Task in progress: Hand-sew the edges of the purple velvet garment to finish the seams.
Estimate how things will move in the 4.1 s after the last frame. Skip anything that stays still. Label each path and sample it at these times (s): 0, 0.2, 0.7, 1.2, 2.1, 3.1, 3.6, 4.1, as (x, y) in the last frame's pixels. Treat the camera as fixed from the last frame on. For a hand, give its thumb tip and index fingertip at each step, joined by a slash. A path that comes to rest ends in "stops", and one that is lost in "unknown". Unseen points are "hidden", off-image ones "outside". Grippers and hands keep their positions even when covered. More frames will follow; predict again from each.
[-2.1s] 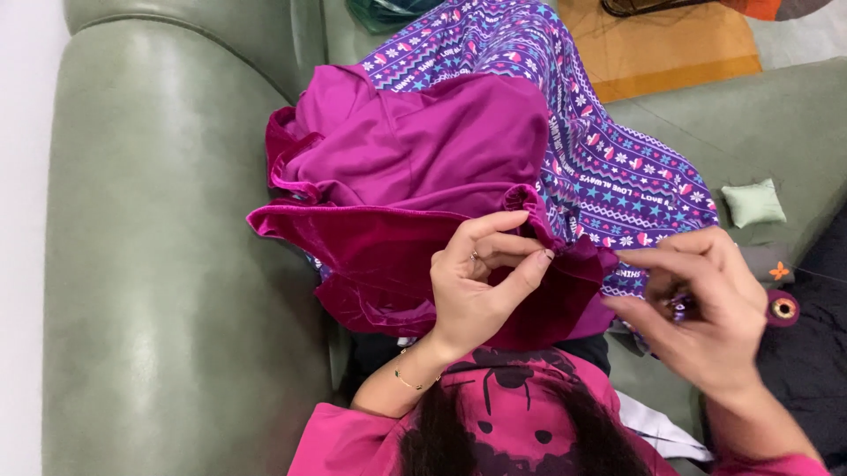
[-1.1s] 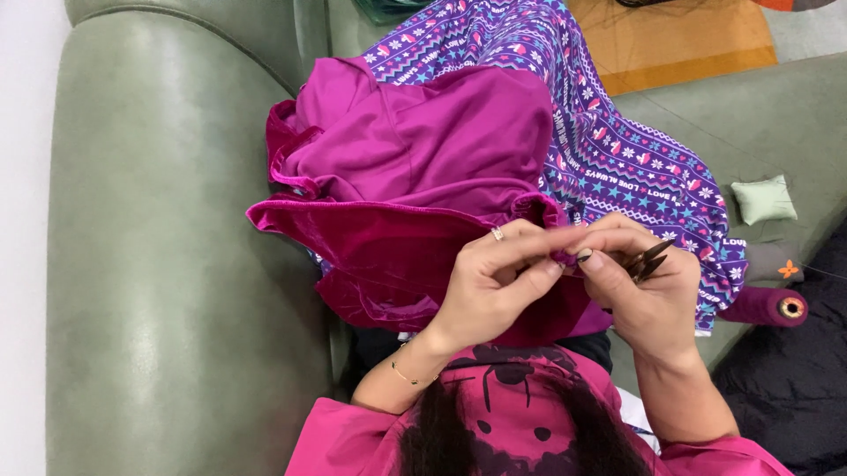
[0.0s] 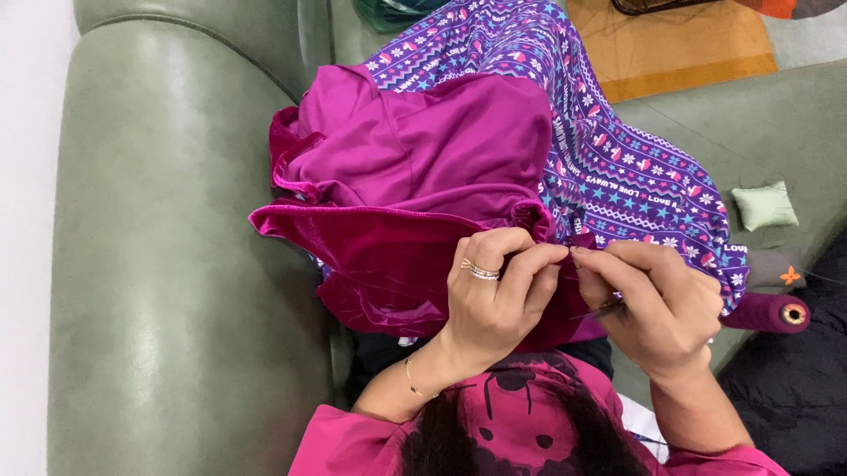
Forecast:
orange thread snips: (609, 307) (596, 303) (642, 294) (640, 314) (603, 310) (584, 271) (626, 316) (652, 413)
left hand: (555, 257)/(557, 245) (555, 255)/(553, 247) (546, 247)/(550, 243) (546, 250)/(558, 239) (548, 250)/(552, 227) (551, 254)/(546, 227) (550, 250)/(556, 218) (577, 276)/(570, 262)
right hand: (583, 261)/(580, 250) (582, 259)/(580, 247) (586, 278)/(614, 240) (596, 259)/(595, 249) (579, 263)/(584, 260) (565, 272)/(576, 275) (613, 326)/(628, 316) (592, 319)/(641, 258)

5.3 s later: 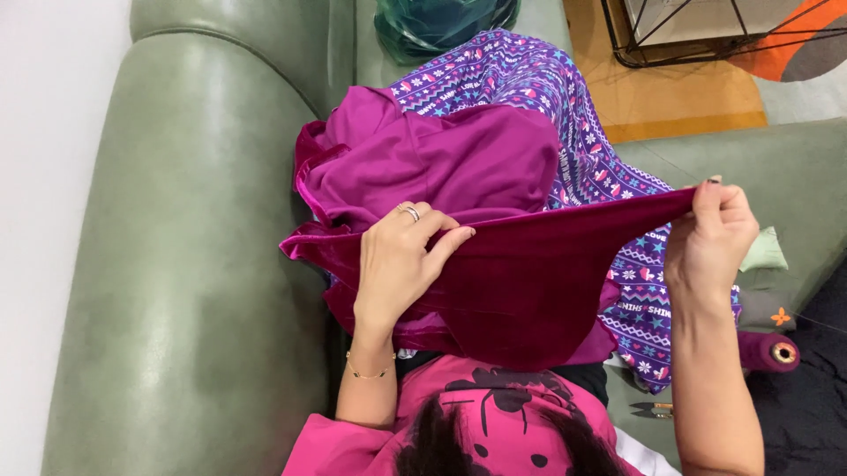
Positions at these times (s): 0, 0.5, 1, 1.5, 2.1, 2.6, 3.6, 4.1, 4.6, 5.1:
purple velvet garment: (443, 227) (445, 225) (444, 225) (457, 222) (451, 223) (452, 220) (448, 220) (452, 224) (431, 219) (430, 216)
left hand: (467, 231)/(448, 232) (410, 232)/(390, 236) (402, 218)/(386, 225) (382, 174)/(368, 186) (588, 246)/(607, 210) (568, 229)/(567, 226) (560, 231)/(562, 219) (468, 112)/(498, 93) (482, 225)/(488, 208) (487, 227)/(479, 200)
right hand: (708, 180)/(707, 204) (554, 207)/(552, 196) (497, 231)/(488, 234) (628, 218)/(634, 241) (634, 238)/(642, 261) (626, 254)/(633, 222) (601, 234)/(602, 239) (538, 186)/(553, 182) (518, 227)/(523, 232) (512, 248)/(520, 244)

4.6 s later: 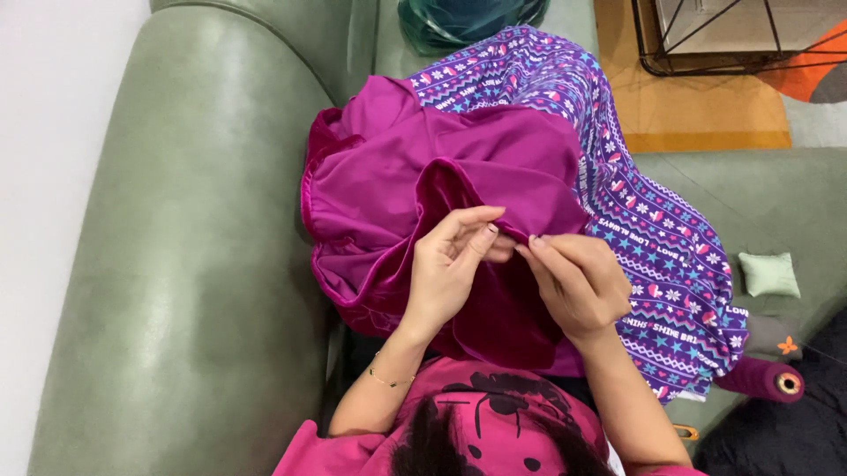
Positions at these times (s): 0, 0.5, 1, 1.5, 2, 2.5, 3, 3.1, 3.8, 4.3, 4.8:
left hand: (491, 228)/(499, 212) (496, 231)/(490, 203) (507, 232)/(488, 198) (512, 233)/(463, 178) (507, 220)/(462, 172) (517, 229)/(465, 172) (514, 230)/(508, 204) (511, 226)/(502, 194) (518, 230)/(493, 187) (537, 242)/(501, 184) (536, 230)/(488, 175)
right hand: (529, 234)/(534, 240) (520, 256)/(530, 252) (504, 253)/(521, 242) (522, 266)/(547, 257) (541, 255)/(548, 264) (524, 252)/(543, 251) (543, 249)/(564, 267) (546, 250)/(562, 266) (545, 245)/(545, 240) (548, 252)/(542, 253) (532, 256)/(557, 256)

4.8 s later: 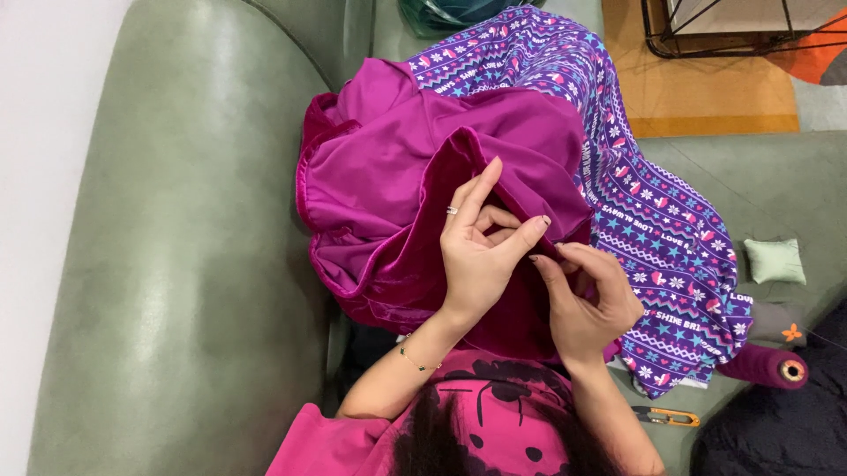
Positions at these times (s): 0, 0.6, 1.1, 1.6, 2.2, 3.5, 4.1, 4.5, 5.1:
left hand: (541, 222)/(491, 165) (539, 221)/(483, 165) (540, 225)/(480, 168) (529, 226)/(485, 165) (544, 235)/(482, 164) (545, 238)/(478, 164) (518, 248)/(503, 237) (578, 284)/(562, 234) (527, 249)/(502, 271)
right hand: (536, 249)/(562, 249) (546, 241)/(559, 249) (553, 239)/(558, 239) (549, 249)/(547, 253) (546, 244)/(566, 240) (549, 247)/(554, 256) (627, 234)/(620, 242) (654, 245)/(643, 254) (630, 234)/(623, 246)

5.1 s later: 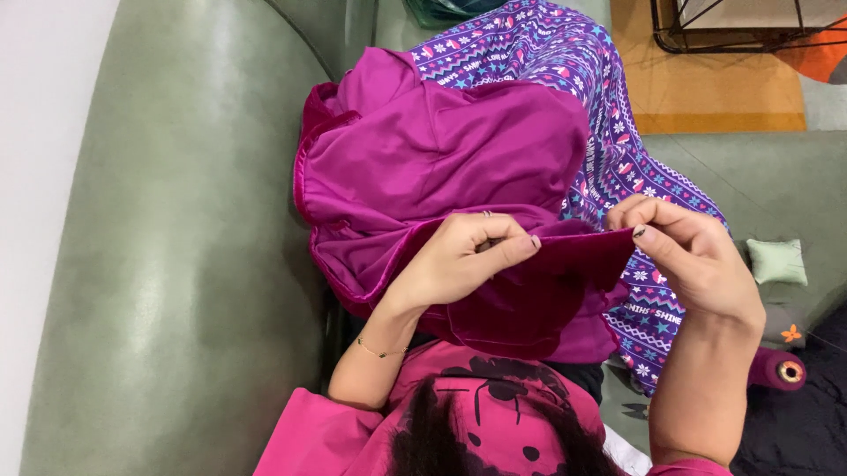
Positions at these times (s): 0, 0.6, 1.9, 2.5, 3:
left hand: (534, 244)/(509, 266) (480, 203)/(469, 239) (413, 182)/(365, 218) (395, 174)/(372, 229) (392, 211)/(382, 216)
right hand: (639, 231)/(631, 243) (646, 230)/(638, 238) (644, 177)/(643, 184) (670, 165)/(666, 170) (719, 140)/(712, 146)

